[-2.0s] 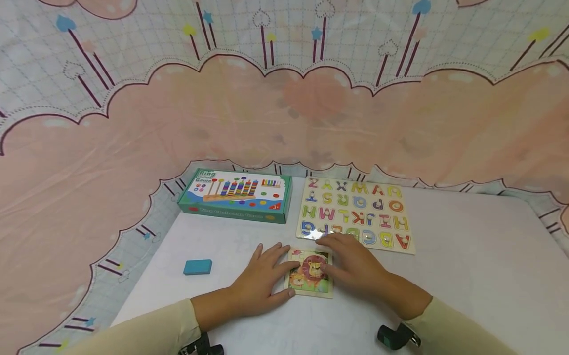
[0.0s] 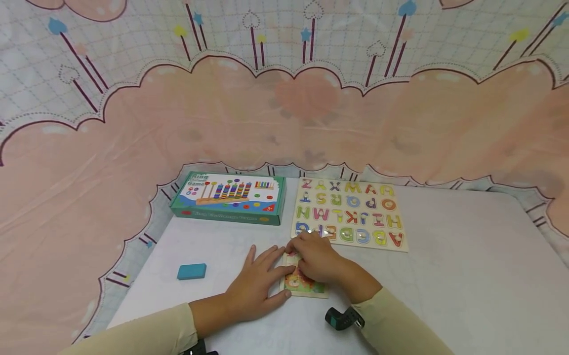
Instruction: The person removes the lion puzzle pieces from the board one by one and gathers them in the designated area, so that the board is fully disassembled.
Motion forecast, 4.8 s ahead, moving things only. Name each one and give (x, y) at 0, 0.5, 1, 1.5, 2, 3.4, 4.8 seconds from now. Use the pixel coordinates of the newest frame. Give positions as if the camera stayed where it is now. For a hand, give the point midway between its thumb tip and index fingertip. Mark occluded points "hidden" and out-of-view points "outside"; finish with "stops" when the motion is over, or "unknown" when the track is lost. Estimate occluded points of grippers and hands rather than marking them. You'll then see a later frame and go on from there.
cream jigsaw corner piece with red logo: (292, 255) (292, 255) (292, 254) (291, 255) (293, 255) (320, 257) (340, 256)
right hand: (287, 257) (287, 255) (287, 255) (287, 256) (287, 256) (313, 250) (329, 250)

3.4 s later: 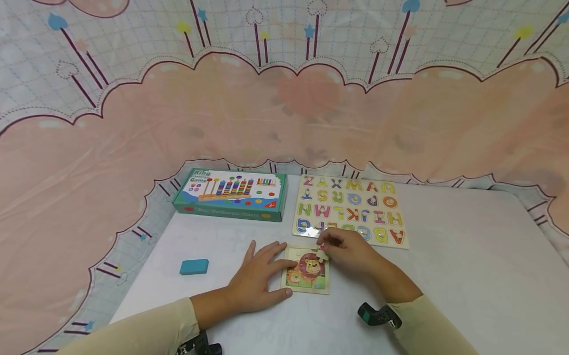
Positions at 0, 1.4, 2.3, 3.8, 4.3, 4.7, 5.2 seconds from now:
cream jigsaw corner piece with red logo: (322, 253) (341, 253) hidden hidden hidden hidden hidden
jigsaw edge piece with lion mane top: (307, 253) (307, 253) (307, 253) (306, 246) (306, 246) (306, 246) (319, 241)
left hand: (289, 276) (292, 253) (294, 248) (293, 247) unknown
right hand: (315, 247) (330, 247) (305, 245) (297, 247) (298, 247) (296, 245) (310, 236)

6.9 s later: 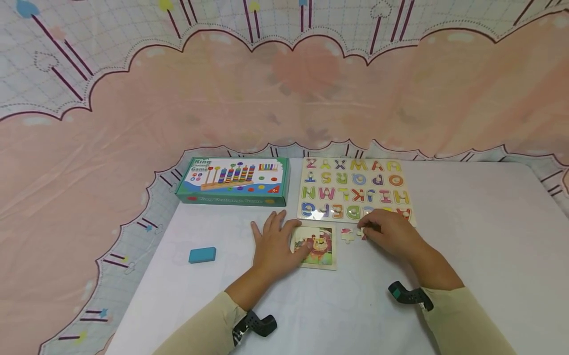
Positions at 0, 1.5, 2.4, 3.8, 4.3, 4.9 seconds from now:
jigsaw corner piece with mane and foliage: (326, 233) (327, 235) (324, 233) (371, 235) (385, 239) (382, 237)
right hand: (355, 230) (316, 240) (313, 233) (361, 232) (376, 236) (373, 236)

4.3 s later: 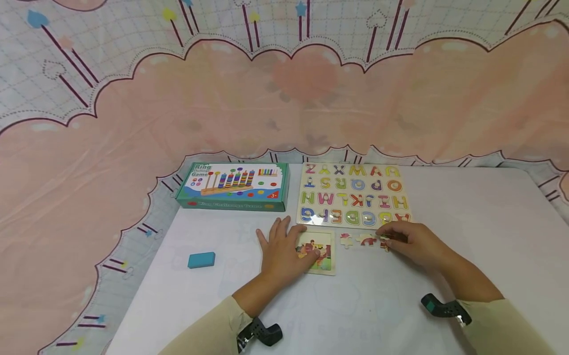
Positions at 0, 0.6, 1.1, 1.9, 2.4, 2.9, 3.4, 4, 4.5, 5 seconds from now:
left hand: (306, 238) (306, 239) (307, 240) (291, 244) stops
right hand: (375, 240) (373, 239) (373, 235) (328, 236) (301, 243) (295, 247) stops

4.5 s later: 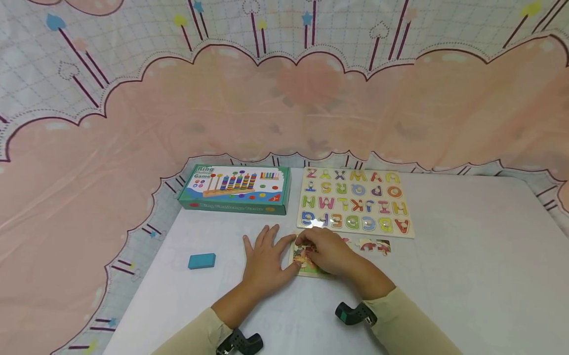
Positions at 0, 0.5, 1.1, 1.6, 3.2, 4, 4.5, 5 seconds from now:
jigsaw edge piece with green leaves: (300, 251) (301, 250) (302, 249) (316, 246) (347, 259) stops
right hand: (295, 248) (293, 249) (293, 245) (310, 241) (341, 256) (342, 249) (324, 245) (306, 248)

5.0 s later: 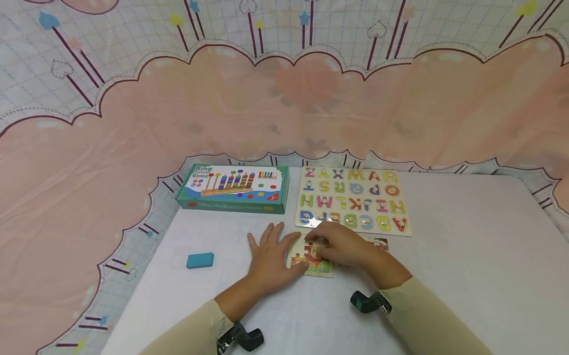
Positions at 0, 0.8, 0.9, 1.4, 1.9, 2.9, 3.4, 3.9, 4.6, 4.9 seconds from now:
jigsaw piece with lion face: (312, 251) (312, 251) (312, 251) (313, 250) (313, 248) (316, 248) (328, 250) (345, 251) (364, 258) (366, 260)
right hand: (305, 246) (304, 252) (304, 251) (304, 251) (302, 251) (308, 248) (320, 249) (336, 250) (355, 256) (357, 257)

